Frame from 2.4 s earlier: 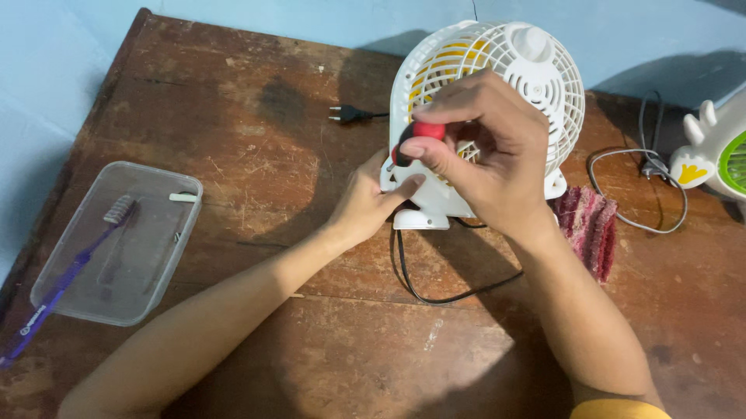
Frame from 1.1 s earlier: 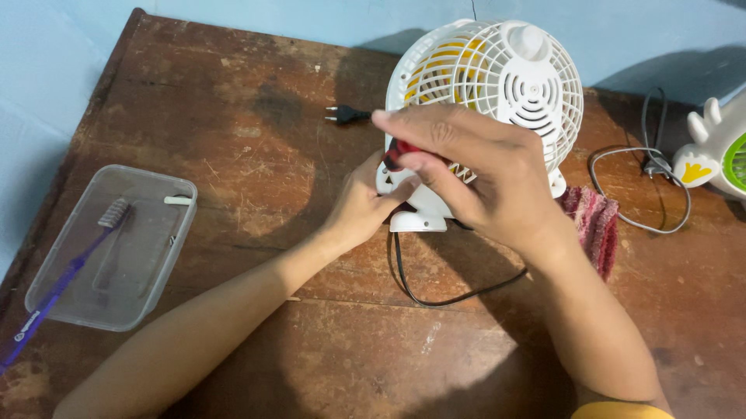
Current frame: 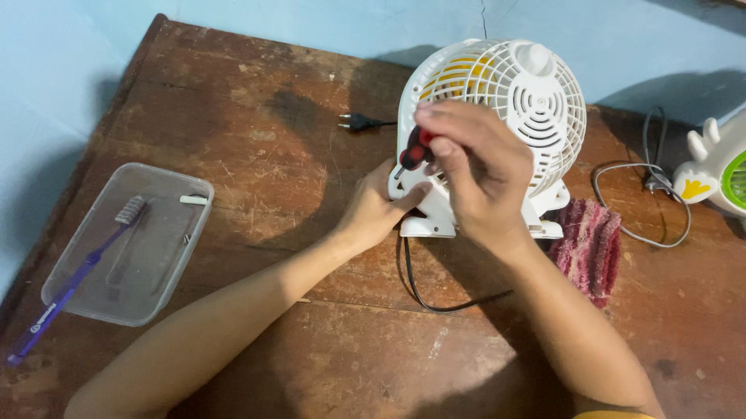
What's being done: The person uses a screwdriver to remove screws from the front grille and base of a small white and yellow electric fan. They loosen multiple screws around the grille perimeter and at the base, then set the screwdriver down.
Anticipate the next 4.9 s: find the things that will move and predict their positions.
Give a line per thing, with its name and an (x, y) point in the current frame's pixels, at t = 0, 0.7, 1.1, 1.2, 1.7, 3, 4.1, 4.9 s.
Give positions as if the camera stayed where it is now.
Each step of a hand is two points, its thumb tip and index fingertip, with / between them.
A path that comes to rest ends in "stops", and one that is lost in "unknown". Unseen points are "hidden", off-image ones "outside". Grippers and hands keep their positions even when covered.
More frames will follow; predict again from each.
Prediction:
white and yellow electric fan: (492, 130) (489, 131) (488, 124) (495, 125) (523, 114) (567, 146) (565, 156) (527, 139)
red and black screwdriver: (416, 149) (424, 148) (502, 130) (586, 132) (551, 160) (568, 240) (575, 243) (598, 265)
left hand: (430, 187)/(423, 168) (427, 185)/(421, 162) (430, 187)/(421, 158) (430, 189)/(422, 158) (435, 198)/(414, 145) (461, 226)/(460, 183) (475, 235)/(473, 195) (448, 216)/(436, 167)
right hand: (435, 140)/(425, 124) (409, 147)/(419, 115) (504, 125)/(505, 106) (579, 109)/(564, 93) (500, 155)/(527, 120) (546, 210)/(560, 205) (550, 215)/(562, 210) (570, 230)/(572, 222)

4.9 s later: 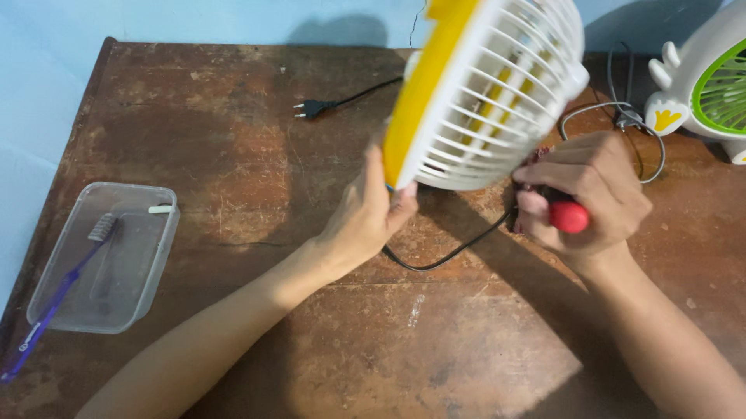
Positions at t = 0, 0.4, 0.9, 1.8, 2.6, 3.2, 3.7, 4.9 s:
white and yellow electric fan: (484, 91) (375, 82) (379, 84) (376, 79) (368, 78) (368, 84) (372, 82) (399, 85)
red and black screwdriver: (564, 214) (474, 197) (441, 194) (379, 198) (386, 198) (381, 204) (383, 210) (390, 210)
left hand: (416, 186)/(396, 137) (335, 145)/(315, 111) (332, 147)/(311, 109) (326, 147)/(307, 106) (325, 150)/(303, 110) (322, 152)/(302, 108) (326, 154)/(299, 108) (342, 163)/(317, 112)
right hand: (530, 181)/(533, 172) (480, 222)/(477, 180) (441, 212)/(438, 182) (401, 239)/(391, 199) (385, 208)/(397, 180) (384, 217)/(404, 193) (383, 220)/(386, 186) (398, 222)/(415, 194)

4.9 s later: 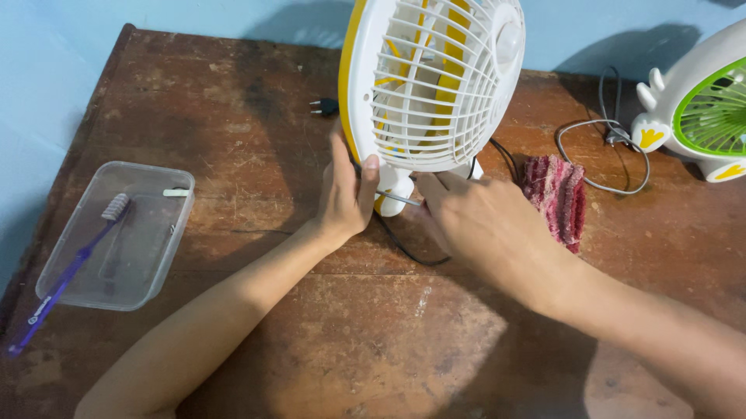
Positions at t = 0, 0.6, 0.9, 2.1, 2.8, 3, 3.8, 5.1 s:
white and yellow electric fan: (428, 93) (434, 92) (434, 87) (495, 86) (497, 85) (500, 84) (421, 79) (383, 78)
red and black screwdriver: (414, 204) (422, 212) (444, 213) (519, 123) (534, 128) (565, 139) (521, 152) (402, 181)
left hand: (371, 159)/(350, 113) (371, 159)/(352, 112) (374, 156)/(352, 113) (426, 151)/(425, 104) (428, 148)/(427, 106) (434, 161)/(422, 107) (365, 118)/(353, 85) (334, 122)/(323, 92)
right hand: (421, 215)/(437, 190) (411, 226)/(419, 204) (434, 226)/(442, 200) (490, 129)/(512, 106) (502, 125)/(526, 103) (523, 117)/(547, 107) (508, 172)/(532, 123) (464, 189)/(414, 162)

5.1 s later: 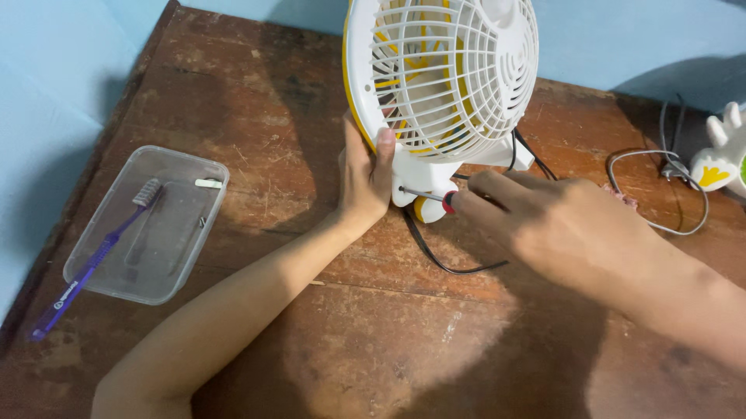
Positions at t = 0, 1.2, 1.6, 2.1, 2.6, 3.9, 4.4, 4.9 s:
white and yellow electric fan: (441, 91) (438, 91) (438, 89) (437, 88) (432, 93) (458, 116) (490, 124) (518, 107)
red and black screwdriver: (451, 203) (463, 197) (471, 200) (470, 191) (576, 167) (611, 219) (639, 159) (599, 189)
left hand: (385, 133)/(373, 98) (386, 133)/(374, 100) (387, 134)/(372, 99) (387, 135)/(370, 99) (375, 124)/(367, 100) (373, 125)/(382, 101) (393, 121)/(398, 89) (405, 93)/(404, 48)
right hand: (518, 218)/(467, 184) (506, 210)/(488, 171) (505, 217)/(511, 172) (495, 208)/(503, 165) (556, 181)/(603, 129) (592, 212)/(640, 181) (632, 125)/(635, 107) (593, 137)/(588, 113)

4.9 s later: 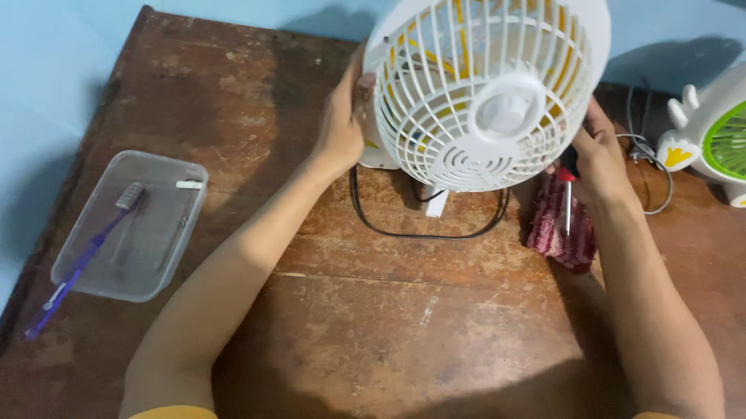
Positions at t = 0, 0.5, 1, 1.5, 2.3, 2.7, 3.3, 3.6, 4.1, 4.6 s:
white and yellow electric fan: (484, 91) (483, 95) (490, 92) (466, 97) (442, 105) (461, 103) (483, 98) (487, 85) (494, 75) (483, 103)
red and black screwdriver: (568, 169) (563, 173) (564, 213) (192, 174) (156, 191) (161, 197) (189, 180) (332, 215) (689, 101) (634, 143)
left hand: (370, 82)/(365, 36) (360, 89)/(374, 84) (361, 119)/(360, 67) (359, 122)/(369, 78) (362, 98)/(373, 71) (373, 103)/(375, 76) (364, 110)/(366, 69) (383, 146)/(342, 56) (499, 260)/(518, 128) (608, 85)/(614, 12)
right hand: (560, 117)/(555, 92) (560, 129)/(561, 106) (536, 181)/(545, 168) (183, 192)/(177, 170) (182, 205)/(183, 189) (186, 207)/(186, 195) (204, 194)/(211, 178) (326, 233)/(314, 205) (619, 101)/(623, 99) (598, 142)/(602, 137)

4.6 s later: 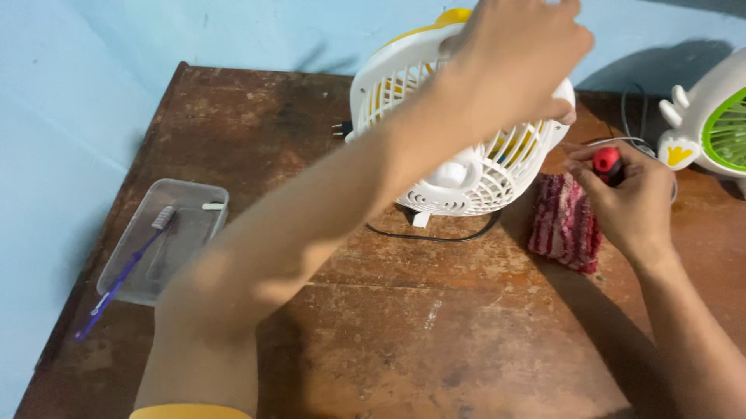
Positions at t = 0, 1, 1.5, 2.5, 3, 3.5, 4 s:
white and yellow electric fan: (460, 134) (446, 166) (442, 166) (446, 167) (444, 169) stops
red and black screwdriver: (607, 165) (582, 205) (563, 214) (569, 217) (564, 214) stops
left hand: (566, 116)/(563, 54) (541, 101)/(496, 97) (536, 99)/(497, 96) (538, 98)/(498, 96) (533, 95)/(491, 94) stops
right hand: (573, 165)/(578, 159) (550, 213)/(548, 212) (531, 221)/(530, 220) (534, 219)/(529, 209) (534, 216)/(531, 205) (533, 217)/(527, 208) (528, 218)/(527, 209)

